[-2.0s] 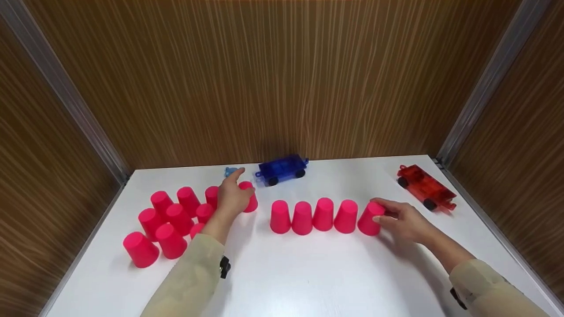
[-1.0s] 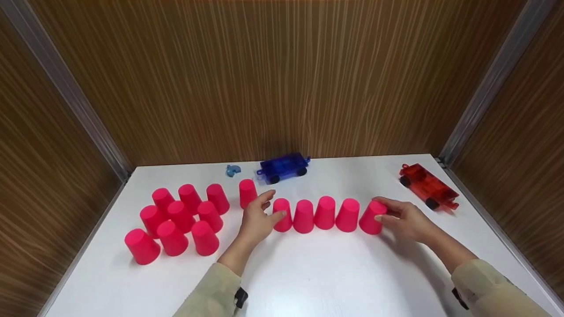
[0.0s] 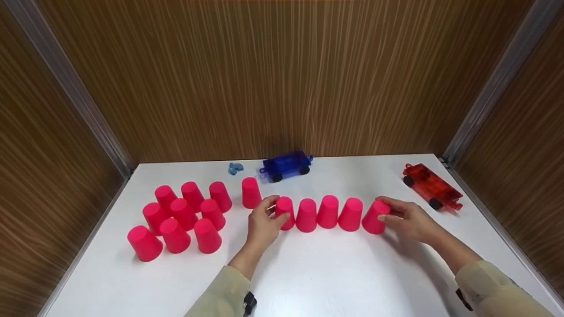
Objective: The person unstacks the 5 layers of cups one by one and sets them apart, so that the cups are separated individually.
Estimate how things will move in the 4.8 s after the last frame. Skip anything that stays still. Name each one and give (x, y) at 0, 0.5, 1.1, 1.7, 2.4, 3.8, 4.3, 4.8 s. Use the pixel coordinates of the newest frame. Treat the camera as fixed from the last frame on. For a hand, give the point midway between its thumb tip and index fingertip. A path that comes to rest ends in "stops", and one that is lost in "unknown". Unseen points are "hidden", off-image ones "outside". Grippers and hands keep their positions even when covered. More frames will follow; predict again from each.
pink plastic cup: (285, 213) (257, 211) (245, 211) stops
pink plastic cup: (307, 215) (307, 215) (307, 215) (307, 215) (307, 215) (307, 215) (293, 219) (256, 226)
left hand: (288, 202) (261, 199) (248, 200) (247, 200) (252, 190) (314, 202) (300, 205) (262, 213)

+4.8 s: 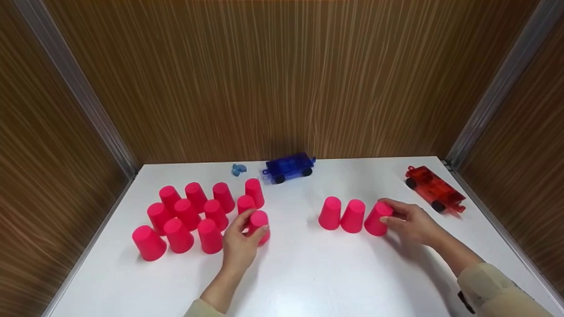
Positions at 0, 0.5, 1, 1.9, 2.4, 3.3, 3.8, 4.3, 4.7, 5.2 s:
pink plastic cup: (259, 227) (245, 230) stops
pink plastic cup: (330, 213) (330, 213) (330, 213) (330, 213) (330, 213) (330, 213) (330, 213) (331, 213) (331, 213) (306, 199)
left hand: (266, 214) (249, 217) (247, 218) (248, 218) (248, 217) (276, 190) (329, 190) (337, 198) (338, 201) (311, 188)

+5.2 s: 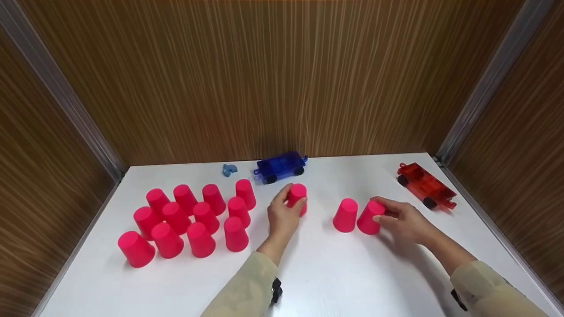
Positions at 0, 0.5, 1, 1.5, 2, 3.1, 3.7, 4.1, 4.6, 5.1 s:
pink plastic cup: (298, 199) (277, 195) (274, 195) stops
pink plastic cup: (345, 215) (345, 215) (345, 215) (345, 215) (345, 215) (345, 215) (345, 215) (348, 216) (331, 219) (290, 231)
left hand: (303, 188) (279, 185) (276, 186) (275, 185) (276, 185) (320, 178) (352, 199) (356, 203) (340, 205) (300, 216)

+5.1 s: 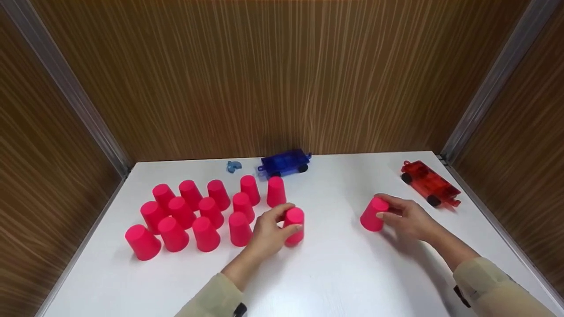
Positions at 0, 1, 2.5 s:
pink plastic cup: (293, 226) (280, 234) (279, 234)
pink plastic cup: (375, 214) (374, 214) (309, 204)
left hand: (303, 212) (288, 221) (288, 221)
right hand: (383, 203) (382, 203) (313, 191)

